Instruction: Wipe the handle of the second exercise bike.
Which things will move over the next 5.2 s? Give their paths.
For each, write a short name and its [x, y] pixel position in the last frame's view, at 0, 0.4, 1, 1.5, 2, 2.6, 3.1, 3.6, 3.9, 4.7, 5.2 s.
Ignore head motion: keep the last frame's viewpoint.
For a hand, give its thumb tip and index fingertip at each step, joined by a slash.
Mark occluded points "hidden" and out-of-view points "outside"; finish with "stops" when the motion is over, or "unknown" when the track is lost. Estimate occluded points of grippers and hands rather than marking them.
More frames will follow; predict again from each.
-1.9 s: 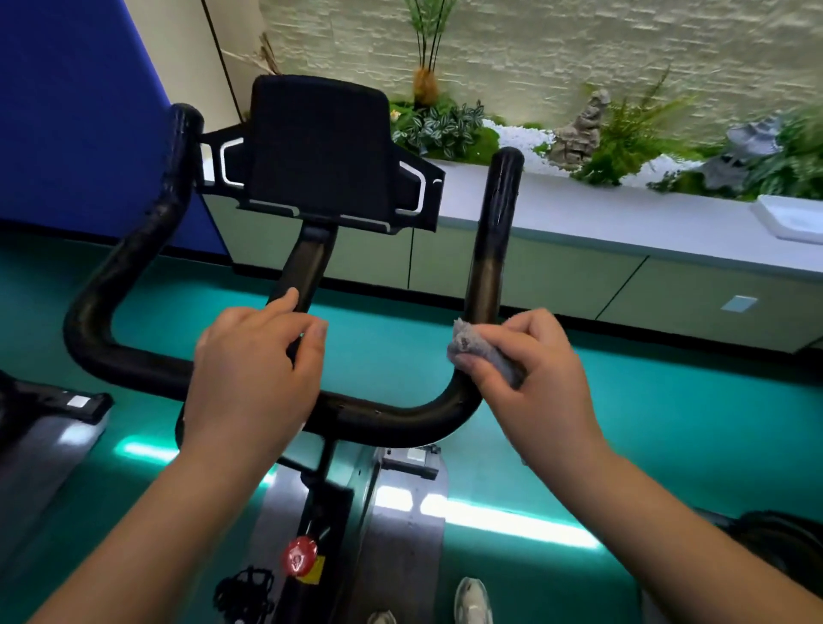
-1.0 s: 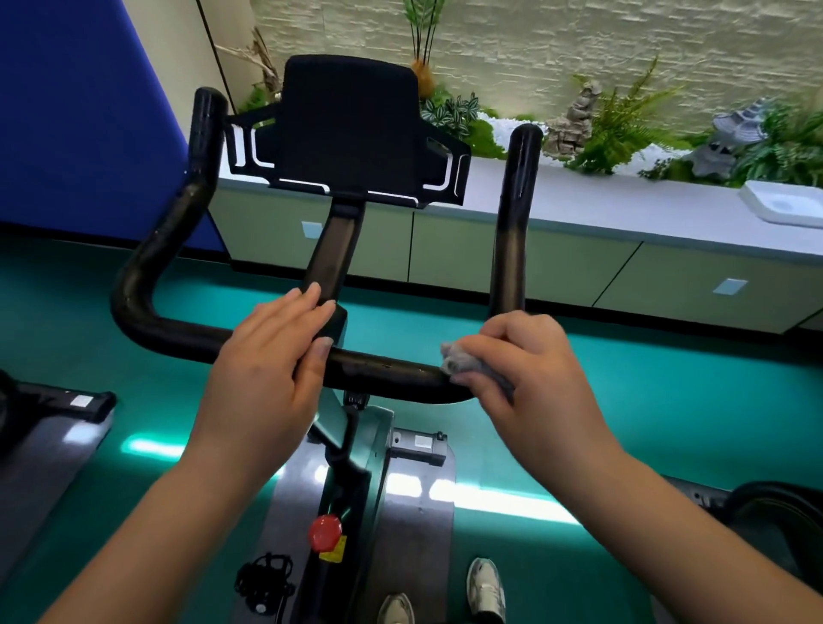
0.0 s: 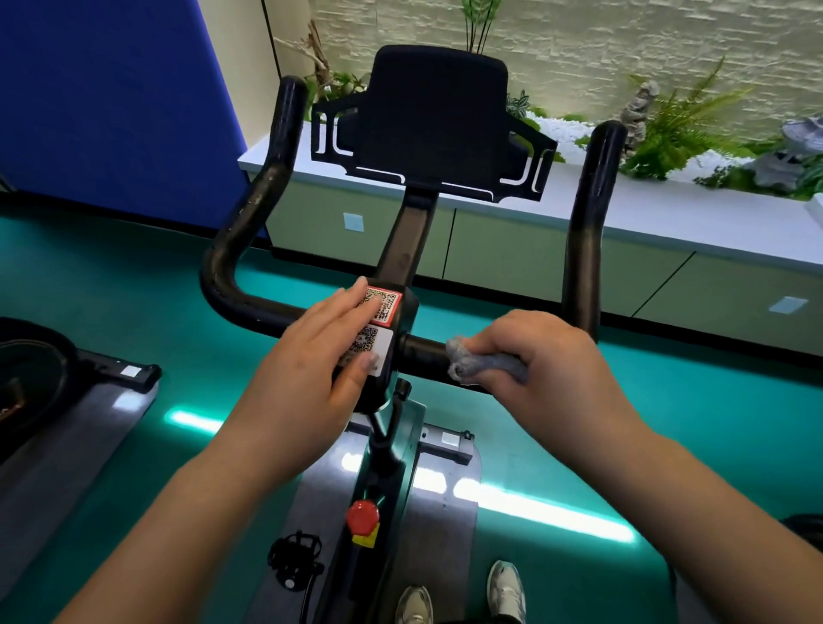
small grey cloth: [481, 365] [454, 368] [500, 360] [446, 332] [419, 353] [436, 458] [417, 450] [502, 470] [545, 462] [619, 356] [606, 270]
left hand: [373, 353]/[381, 289] [373, 354]/[381, 290] [371, 350]/[378, 291] [369, 349]/[378, 290] [368, 348]/[377, 291] [369, 348]/[378, 290] [369, 347]/[376, 291] [373, 341]/[382, 297] [376, 335]/[390, 297] [487, 349]/[494, 336] [523, 309]/[526, 298]
right hand: [476, 375]/[471, 358] [453, 377]/[447, 359] [435, 333]/[458, 329] [419, 348]/[437, 337] [416, 353]/[421, 361] [421, 396]/[439, 405] [407, 386]/[417, 393] [490, 407]/[512, 413] [539, 398]/[558, 404] [620, 300]/[635, 302] [588, 271]/[595, 252]

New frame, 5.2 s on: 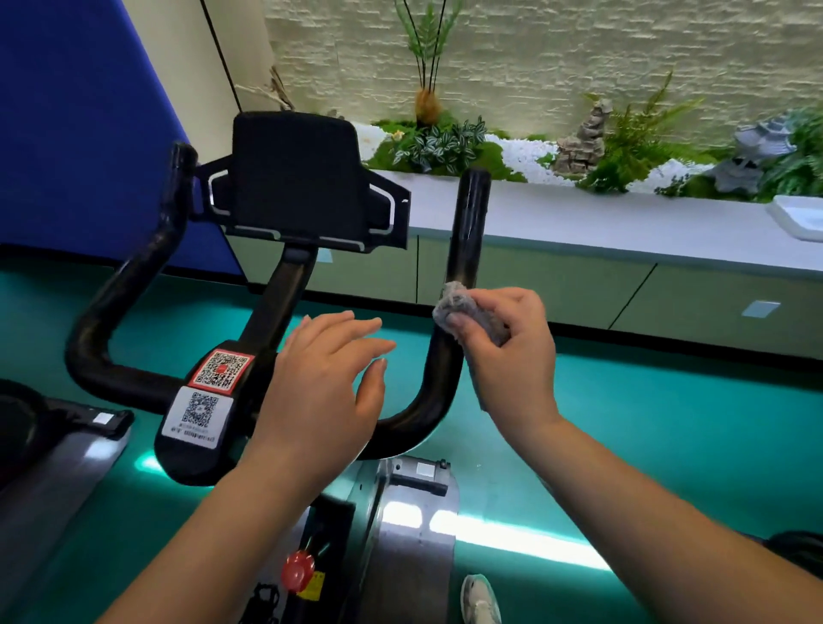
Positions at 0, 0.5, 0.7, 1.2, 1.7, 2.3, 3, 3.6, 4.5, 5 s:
small grey cloth: [468, 314] [467, 279] [467, 268] [467, 213] [464, 194] [477, 175] [492, 230] [504, 218] [484, 250] [476, 291]
left hand: [375, 363]/[386, 349] [397, 267]/[406, 233] [412, 241]/[413, 185] [419, 225]/[411, 174] [421, 221]/[418, 177] [424, 238]/[420, 177] stops
right hand: [450, 317]/[457, 297] [457, 283]/[459, 253] [456, 273]/[454, 247] [460, 211]/[458, 189] [457, 193]/[453, 173] [470, 173]/[477, 142] [495, 205]/[496, 187] [499, 192]/[509, 168] [490, 212]/[489, 191] [478, 248]/[464, 234]

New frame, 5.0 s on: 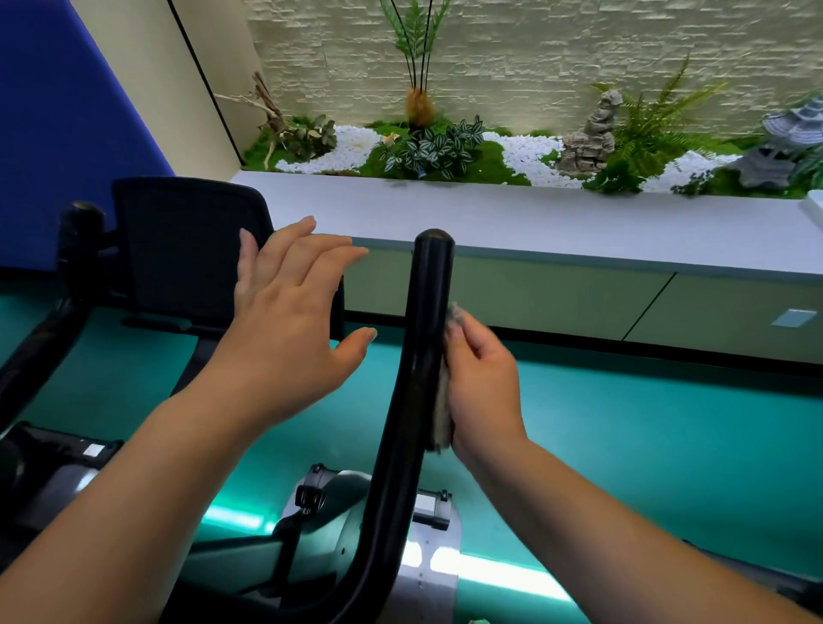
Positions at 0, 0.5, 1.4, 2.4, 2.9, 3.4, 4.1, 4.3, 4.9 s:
small grey cloth: [444, 381] [436, 336] [402, 314] [395, 279] [392, 316] [381, 377] [357, 475] [348, 524] [302, 582]
left hand: [371, 326]/[365, 248] [367, 329]/[360, 240] [311, 341]/[308, 243] [313, 338]/[309, 241] [309, 339]/[309, 241] [307, 340]/[311, 244] [277, 367]/[288, 272] [236, 406]/[246, 322] [131, 499]/[166, 454]
right hand: [446, 325]/[429, 307] [430, 341]/[434, 301] [397, 322]/[384, 296] [372, 278]/[392, 266] [370, 326]/[389, 315] [368, 406]/[379, 386] [344, 489]/[350, 484] [327, 536]/[338, 522] [272, 572]/[296, 561]

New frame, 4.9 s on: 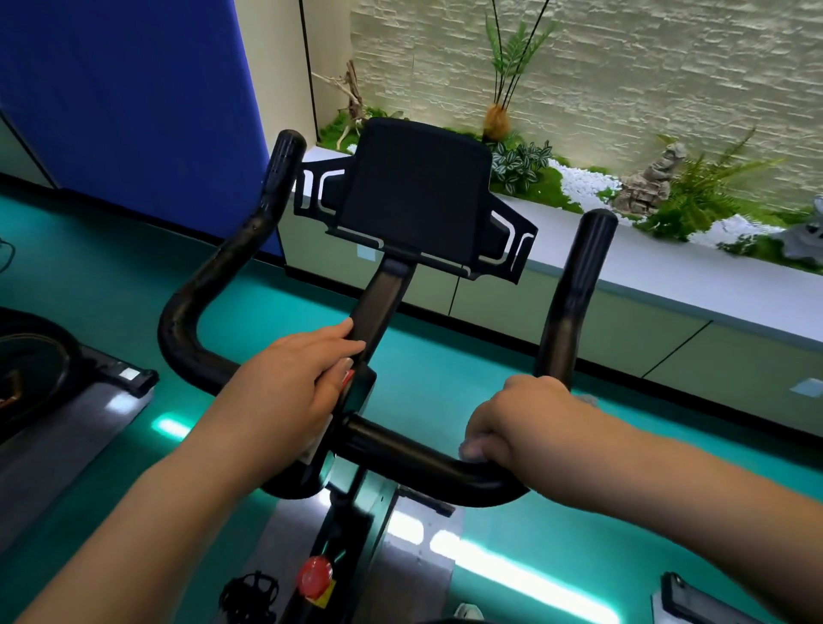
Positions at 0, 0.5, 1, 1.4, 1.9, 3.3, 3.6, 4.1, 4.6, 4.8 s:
small grey cloth: [473, 449] [399, 419] [367, 440] [396, 458] [358, 576] [543, 547] [574, 482] [686, 483] outside [802, 426]
left hand: [343, 361]/[362, 337] [336, 364]/[361, 343] [335, 360]/[358, 342] [323, 370]/[348, 349] [320, 377]/[348, 352] [372, 378]/[395, 366] [382, 378]/[404, 365] [581, 410]/[609, 392] [682, 444]/[675, 405] [653, 425]/[647, 391]
right hand: [456, 434]/[460, 438] [390, 409]/[393, 421] [339, 450]/[355, 437] [348, 470]/[345, 469] [325, 532]/[339, 520] [545, 474]/[563, 484] [570, 419]/[588, 426] [668, 426]/[673, 418] [789, 412]/[798, 402] [772, 386]/[775, 384]

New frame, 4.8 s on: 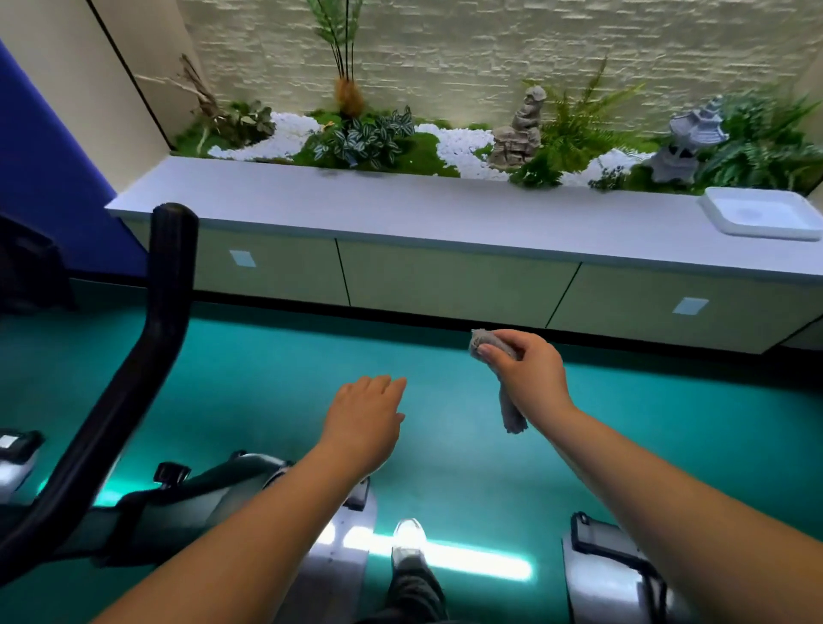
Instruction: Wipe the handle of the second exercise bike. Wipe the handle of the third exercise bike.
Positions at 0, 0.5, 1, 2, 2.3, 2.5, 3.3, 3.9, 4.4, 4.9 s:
small grey cloth: [505, 382] [469, 284] [380, 230] [215, 191] [161, 197] [111, 198] outside outside outside outside
left hand: [402, 405]/[402, 368] [387, 342]/[385, 315] [319, 305]/[304, 287] [195, 265]/[169, 260] [144, 261]/[115, 258] [107, 265]/[76, 268] outside outside outside outside
right hand: [481, 345]/[479, 343] [447, 256]/[457, 268] [359, 214]/[361, 215] [188, 187]/[190, 188] [129, 194]/[135, 197] [80, 196]/[87, 197] outside outside outside outside

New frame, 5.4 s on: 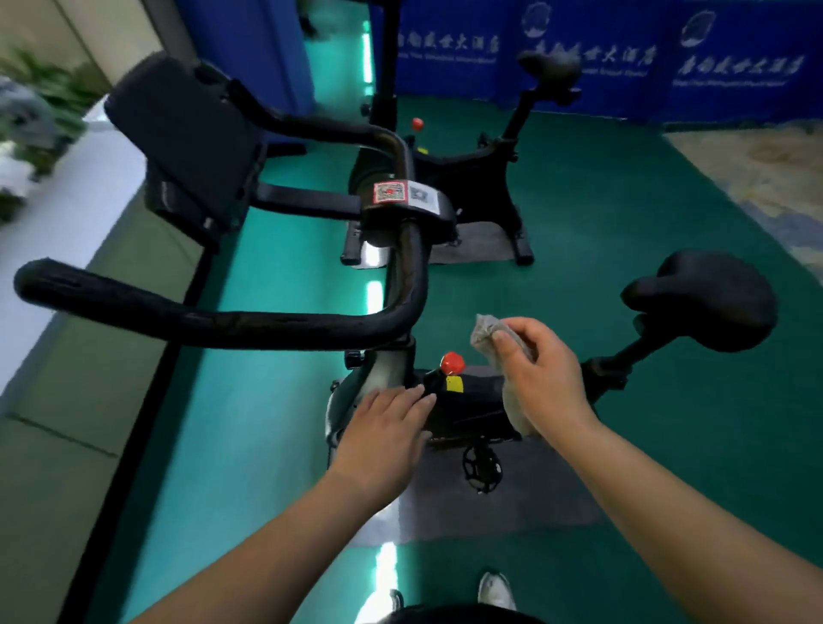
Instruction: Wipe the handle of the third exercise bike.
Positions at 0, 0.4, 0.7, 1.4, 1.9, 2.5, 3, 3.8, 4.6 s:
small grey cloth: [503, 364] [436, 289] [325, 259] [130, 308] [129, 293] [33, 242] [58, 254] [109, 284] [45, 367]
left hand: [426, 429]/[433, 389] [373, 384]/[362, 340] [156, 340]/[104, 281] outside/[8, 263] [14, 312]/[15, 268] [41, 305]/[14, 267] [39, 307]/[10, 260] [12, 310]/[6, 264] [64, 338]/outside
right hand: [495, 331]/[489, 328] [418, 249]/[408, 243] [293, 223]/[281, 216] [130, 313]/[122, 300] [141, 298]/[108, 280] [43, 251]/outside [71, 259]/[18, 257] [114, 287]/[75, 270] [108, 343]/[5, 328]

